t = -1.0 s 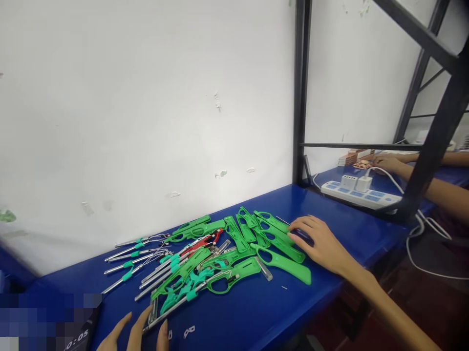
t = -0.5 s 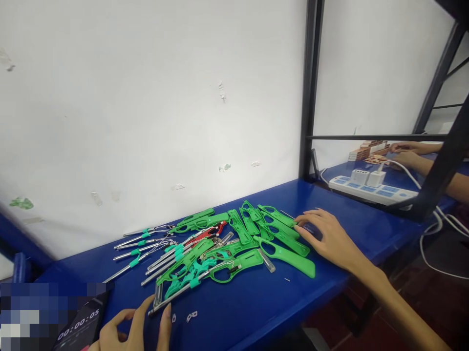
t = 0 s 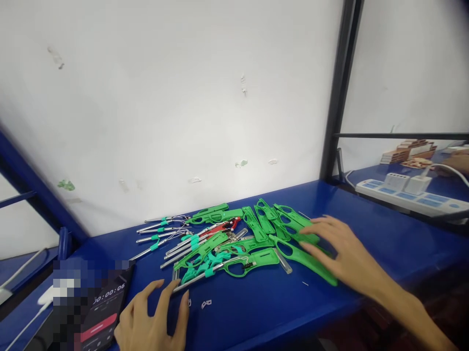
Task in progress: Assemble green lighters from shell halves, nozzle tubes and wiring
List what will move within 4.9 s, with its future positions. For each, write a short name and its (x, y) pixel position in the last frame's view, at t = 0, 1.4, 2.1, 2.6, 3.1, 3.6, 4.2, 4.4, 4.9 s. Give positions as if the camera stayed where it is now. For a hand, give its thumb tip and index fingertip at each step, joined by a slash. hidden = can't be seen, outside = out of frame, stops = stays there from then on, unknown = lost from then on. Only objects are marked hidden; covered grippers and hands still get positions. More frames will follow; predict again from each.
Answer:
green lighter shell half with nozzle tube: (236, 265) (244, 290) (244, 301) (250, 299) (251, 302) (252, 309) stops
left hand: (175, 292)/(175, 280) (195, 309)/(215, 288) (205, 319)/(223, 296) (210, 322)/(227, 298) (220, 318)/(228, 307) (220, 324)/(231, 313) (215, 328)/(231, 312) (214, 331)/(230, 313) (189, 315)/(200, 295)
right hand: (300, 242)/(299, 234) (278, 292)/(273, 269) (278, 294)/(273, 272) (279, 284)/(274, 264) (280, 289)/(274, 269) (273, 303)/(269, 283) (272, 311)/(266, 297) (272, 312)/(266, 300) (272, 311)/(270, 309)

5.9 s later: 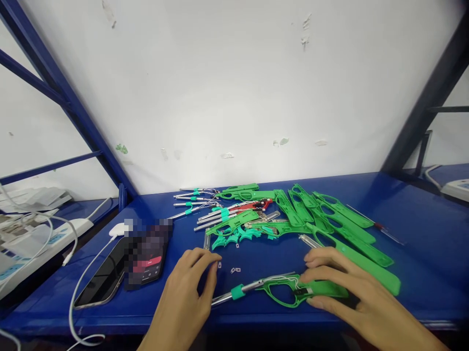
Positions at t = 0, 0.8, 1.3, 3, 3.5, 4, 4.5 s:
teal plastic trigger: (220, 241) (220, 241) (219, 237) hidden (270, 284) (284, 285) (288, 287)
left hand: (215, 264)/(223, 261) (215, 244)/(216, 240) (216, 242)/(215, 240) unknown
right hand: (308, 295)/(303, 288) (307, 292)/(301, 288) (345, 257)/(337, 270) (296, 291)/(295, 291) stops

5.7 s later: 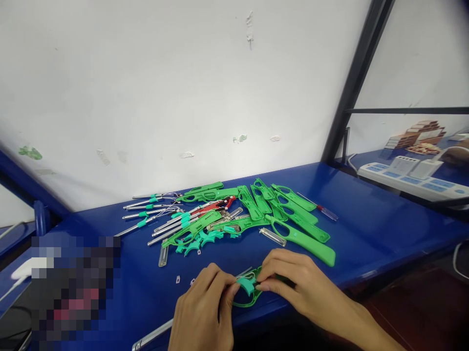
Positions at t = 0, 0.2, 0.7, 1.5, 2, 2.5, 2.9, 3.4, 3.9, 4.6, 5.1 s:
left hand: (229, 281)/(237, 293) (229, 281)/(237, 293) (231, 281)/(238, 293) (226, 286)/(243, 276) (223, 286)/(243, 279) (222, 284)/(243, 276) (223, 282)/(243, 272) (221, 280)/(242, 271) (222, 282)/(242, 274) (220, 281)/(244, 276) (237, 291)/(247, 276)

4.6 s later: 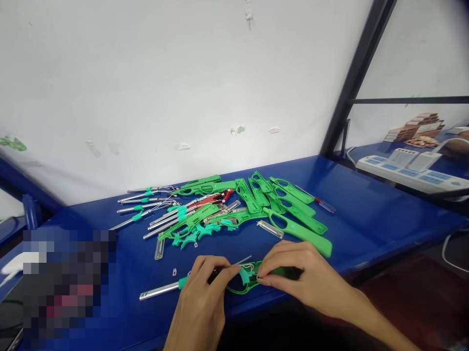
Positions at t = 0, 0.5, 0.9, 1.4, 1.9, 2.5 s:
left hand: (216, 273)/(240, 268) (233, 283)/(243, 268) stops

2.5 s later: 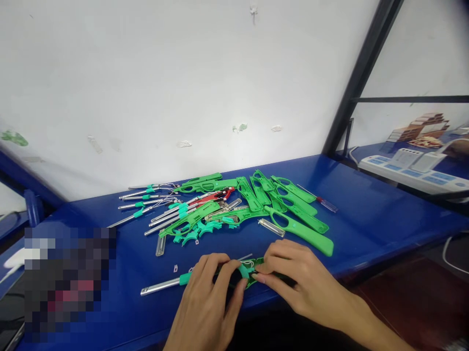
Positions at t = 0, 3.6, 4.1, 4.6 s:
left hand: (237, 278)/(243, 265) (238, 281)/(243, 269) (165, 256)/(170, 256) (180, 256)/(179, 267)

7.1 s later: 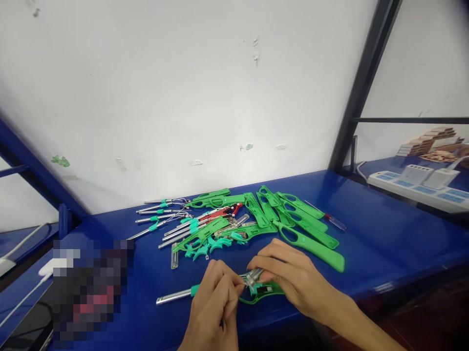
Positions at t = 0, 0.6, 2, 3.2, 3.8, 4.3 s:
clear lighter gas tank: (255, 275) (255, 281) (269, 260) (272, 265) (273, 283) (277, 269)
left hand: (229, 284)/(225, 319) (234, 283)/(221, 321) (214, 282)/(225, 282) (232, 280)/(243, 278) (234, 279)/(243, 282) (238, 269)/(247, 275)
right hand: (261, 271)/(249, 271) (260, 271)/(249, 273) (259, 269)/(262, 271) (258, 264)/(262, 274) (263, 263)/(259, 275) (263, 266)/(274, 274)

